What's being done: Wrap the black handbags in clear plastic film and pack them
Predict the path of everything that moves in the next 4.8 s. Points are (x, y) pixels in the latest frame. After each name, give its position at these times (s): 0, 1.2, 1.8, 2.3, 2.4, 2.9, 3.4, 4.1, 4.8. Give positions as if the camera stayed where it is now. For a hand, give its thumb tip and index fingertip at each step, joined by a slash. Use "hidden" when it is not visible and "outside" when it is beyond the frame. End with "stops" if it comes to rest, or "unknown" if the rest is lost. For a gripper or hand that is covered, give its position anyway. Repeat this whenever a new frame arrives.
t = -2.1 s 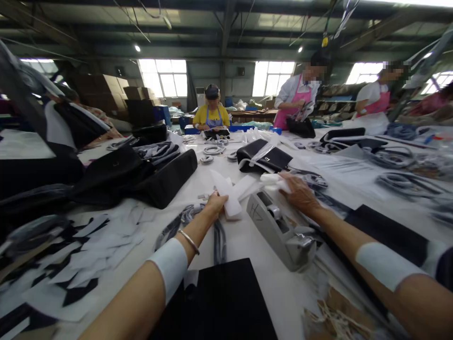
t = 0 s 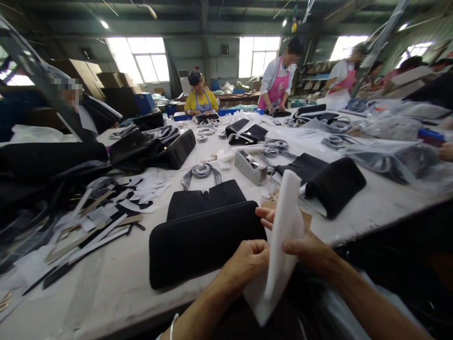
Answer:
black handbag: (205, 236) (194, 259) (199, 266) (205, 249) (211, 249) (211, 251) (221, 253) (227, 254) (227, 260)
white foam sheet: (280, 246) (271, 170) (240, 179) (239, 176) (237, 175) (242, 177) (243, 181) (241, 180) (237, 179)
left hand: (279, 249)/(270, 264) (234, 194)/(245, 194) (233, 190)/(236, 193) (234, 187)/(234, 186) (234, 186)/(233, 186) (236, 187)/(236, 188) (233, 173)/(231, 184) (234, 178)/(232, 177) (230, 186)/(230, 188)
right hand: (282, 247)/(264, 211) (267, 170)/(267, 169) (240, 200)/(246, 200) (247, 205)/(250, 202) (247, 204)/(248, 202) (248, 202)/(248, 199) (254, 221)/(260, 225) (256, 224)/(256, 224) (251, 224)/(253, 226)

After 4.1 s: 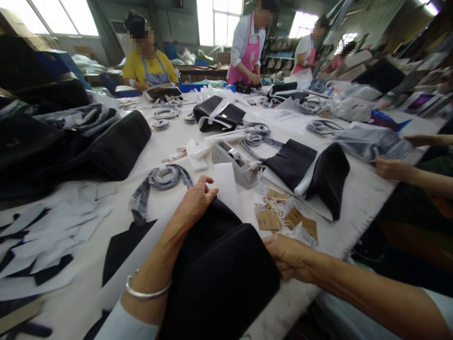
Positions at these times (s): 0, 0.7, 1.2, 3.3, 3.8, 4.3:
black handbag: (216, 274) (215, 282) (213, 280) hidden hidden (250, 258)
white foam sheet: (228, 189) (222, 188) (221, 187) hidden hidden (236, 214)
left hand: (217, 190)/(214, 186) (214, 201)/(213, 205) (211, 200)/(210, 204) unknown
right hand: (261, 260)/(260, 258) (253, 258)/(253, 256) (269, 254)/(258, 260) unknown

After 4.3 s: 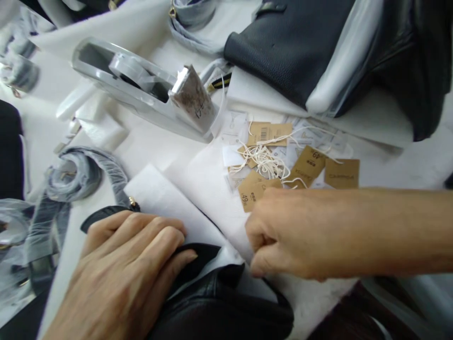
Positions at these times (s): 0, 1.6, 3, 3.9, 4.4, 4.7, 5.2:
black handbag: (216, 312) (215, 300) (195, 304) (176, 307) (185, 315) (185, 315) (175, 305)
white foam sheet: (69, 260) (69, 260) (69, 260) (118, 247) outside hidden outside
left hand: (188, 256)/(182, 251) (205, 250)/(195, 246) (197, 222)/(190, 221) (95, 310)/(79, 297) unknown
right hand: (252, 269)/(277, 274) outside (240, 317)/(243, 289) (219, 325)/(240, 263) unknown

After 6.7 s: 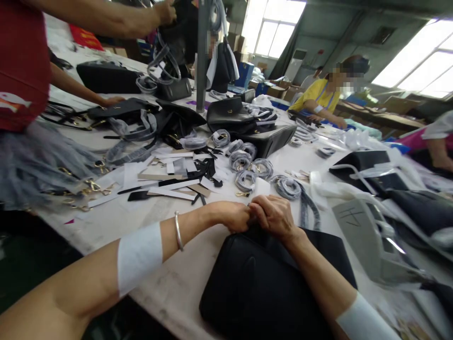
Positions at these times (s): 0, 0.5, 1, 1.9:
black handbag: (269, 283) (280, 291) (303, 301) (332, 311)
white foam sheet: (260, 189) (260, 193) (252, 194) (291, 204)
left hand: (244, 231)/(248, 233) (228, 251)/(227, 254) (232, 276)/(221, 287) (248, 293)/(251, 294)
right hand: (250, 205)/(251, 209) (244, 220)/(245, 216) (254, 220)/(246, 233) (274, 250)/(276, 249)

